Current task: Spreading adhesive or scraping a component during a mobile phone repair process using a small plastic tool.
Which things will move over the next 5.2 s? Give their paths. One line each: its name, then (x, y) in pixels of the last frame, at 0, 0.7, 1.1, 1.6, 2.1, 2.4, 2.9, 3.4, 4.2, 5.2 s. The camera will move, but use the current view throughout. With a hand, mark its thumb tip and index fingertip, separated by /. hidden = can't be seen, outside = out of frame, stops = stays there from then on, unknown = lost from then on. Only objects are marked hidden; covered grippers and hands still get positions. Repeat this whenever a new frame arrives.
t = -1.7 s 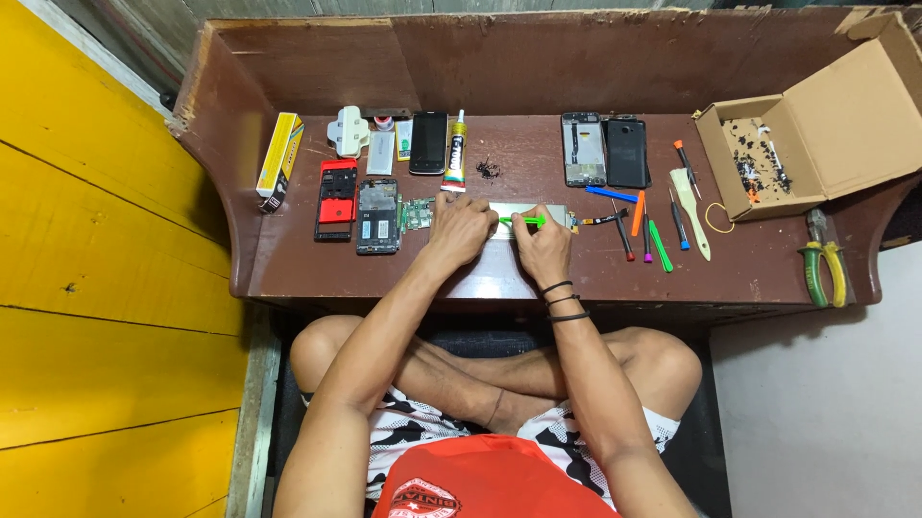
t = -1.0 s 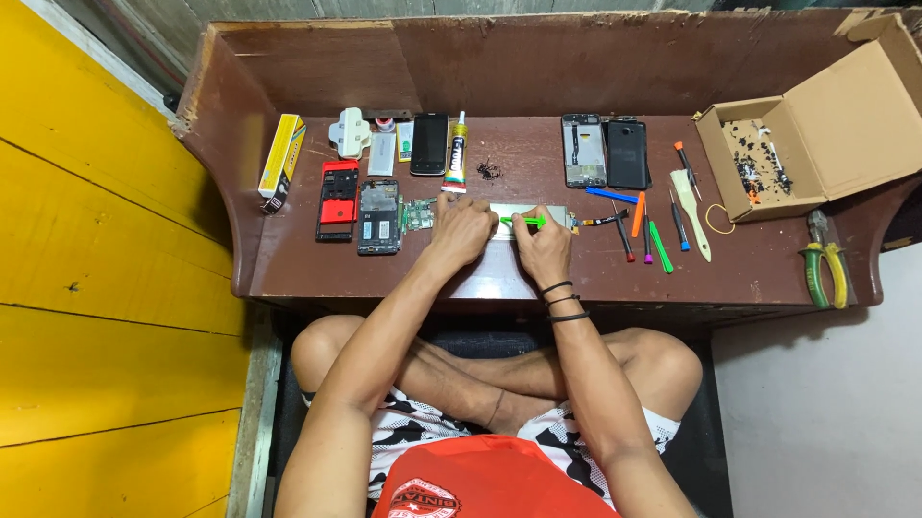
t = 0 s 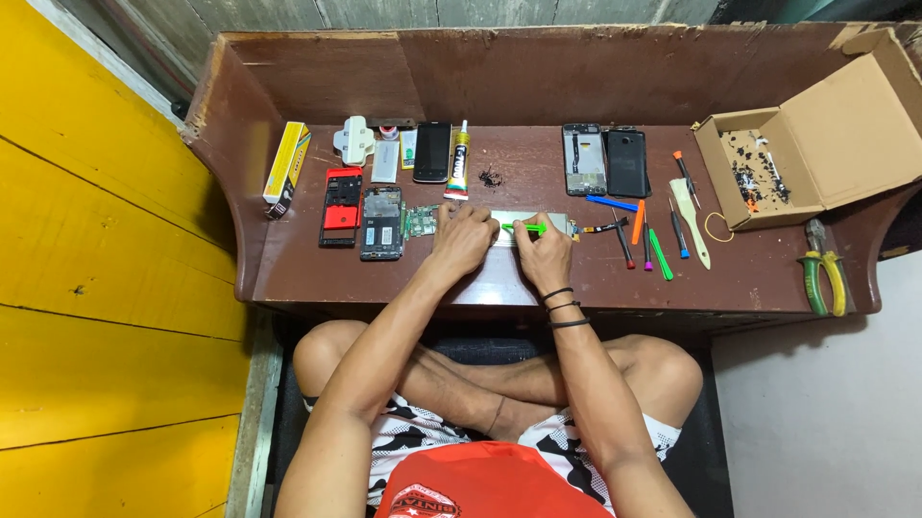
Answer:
left hand: (490, 233)/(491, 236) (489, 234)/(491, 234) (488, 231)/(490, 233) (489, 237)/(488, 232) (490, 233)/(489, 234) (487, 233)/(488, 236) (490, 235)/(489, 232) (491, 233)/(487, 235) (497, 227)/(491, 230) (489, 200)/(486, 201)

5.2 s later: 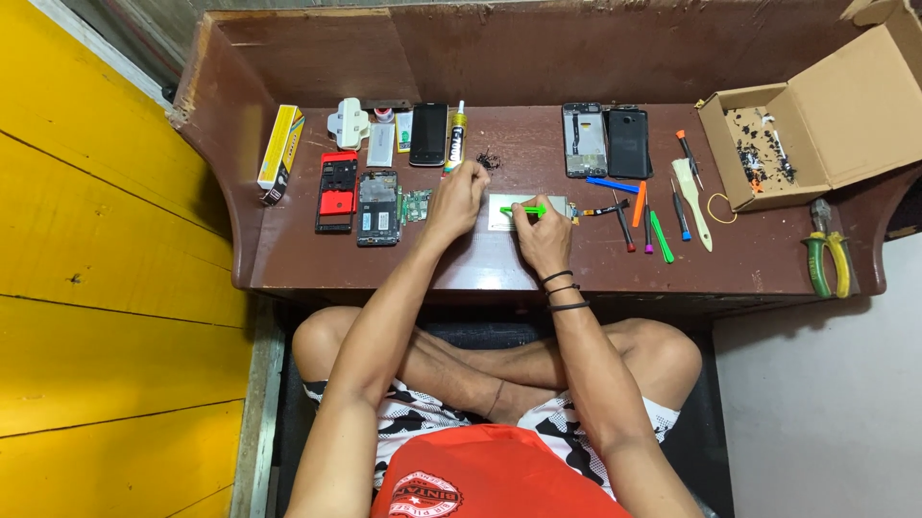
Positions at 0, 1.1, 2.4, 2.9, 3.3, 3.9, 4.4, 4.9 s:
green plastic pry tool: (526, 210) (560, 202) (582, 202) (589, 199) (563, 200) (569, 203) (561, 204) (543, 208)
phone display panel with flex cable: (519, 213) (520, 210) (516, 225) (508, 220) (509, 184) (511, 205) (509, 220) (497, 227)
left hand: (487, 182)/(484, 182) (515, 216)/(511, 179) (503, 228)/(506, 221) (491, 231)/(493, 222) (512, 202)/(500, 197) (519, 235)/(510, 227) (512, 240)/(510, 216) (511, 244)/(497, 206)
right hand: (517, 207)/(523, 213) (555, 193)/(553, 200) (576, 196)/(577, 185) (579, 197)/(584, 185) (549, 201)/(556, 190) (554, 201)/(561, 191) (549, 209)/(551, 197) (534, 214)/(531, 203)

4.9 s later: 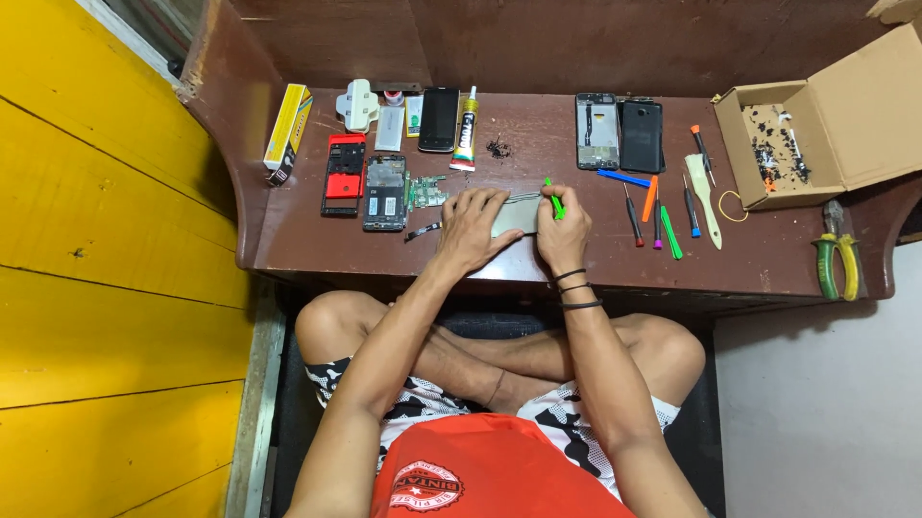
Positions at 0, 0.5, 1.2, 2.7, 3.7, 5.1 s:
green plastic pry tool: (555, 199) (563, 192) (560, 198) (562, 192) (587, 197) (573, 193)
left hand: (521, 233)/(507, 194) (519, 233)/(508, 201) (515, 231)/(507, 203) (487, 223)/(496, 192) (488, 222)/(498, 195) (506, 223)/(501, 205)
right hand: (545, 204)/(543, 193) (554, 198)/(550, 181) (553, 206)/(547, 191) (556, 204)/(549, 188) (565, 203)/(575, 188) (557, 205)/(571, 182)

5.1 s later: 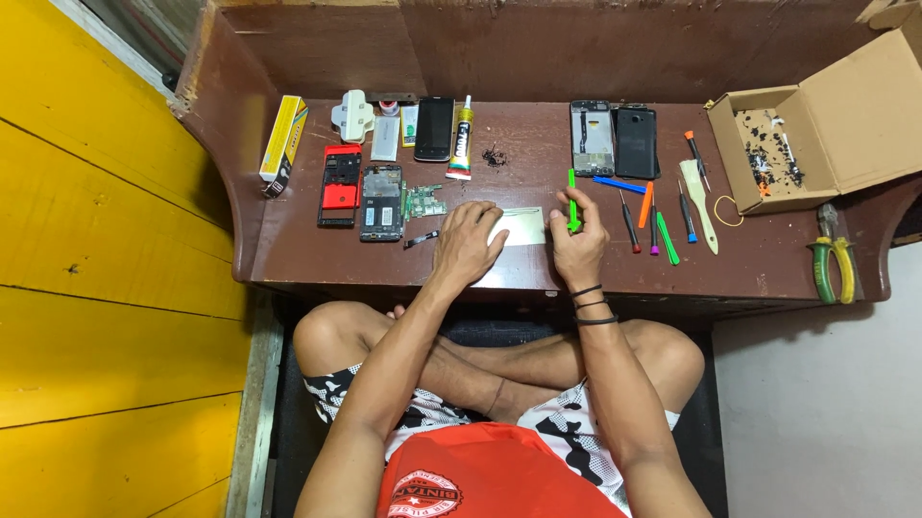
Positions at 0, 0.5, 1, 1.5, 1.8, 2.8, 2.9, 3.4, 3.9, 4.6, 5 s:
right hand: (557, 214)/(570, 190) (568, 207)/(559, 205) (557, 205)/(557, 212) (568, 201)/(572, 214) (563, 202)/(567, 217) (563, 200)/(567, 216) (563, 201)/(566, 216) (560, 201)/(565, 215) (566, 195)/(569, 212) (562, 195)/(567, 211) (549, 196)/(558, 213)

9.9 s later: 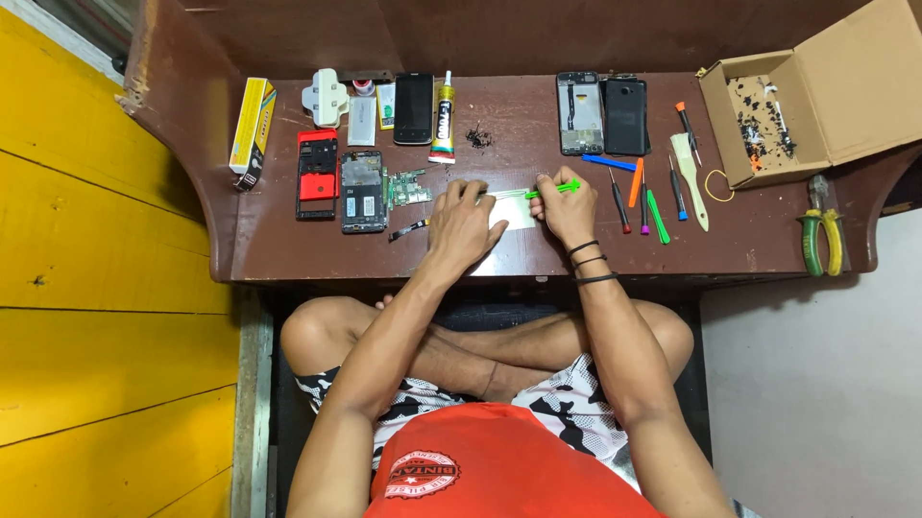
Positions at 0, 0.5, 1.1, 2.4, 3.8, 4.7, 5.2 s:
left hand: (502, 222)/(492, 202) (520, 191)/(521, 193) (519, 187)/(515, 193) (514, 190)/(516, 188) (516, 186)/(513, 190) (516, 189)/(515, 187) (510, 181)/(513, 181)

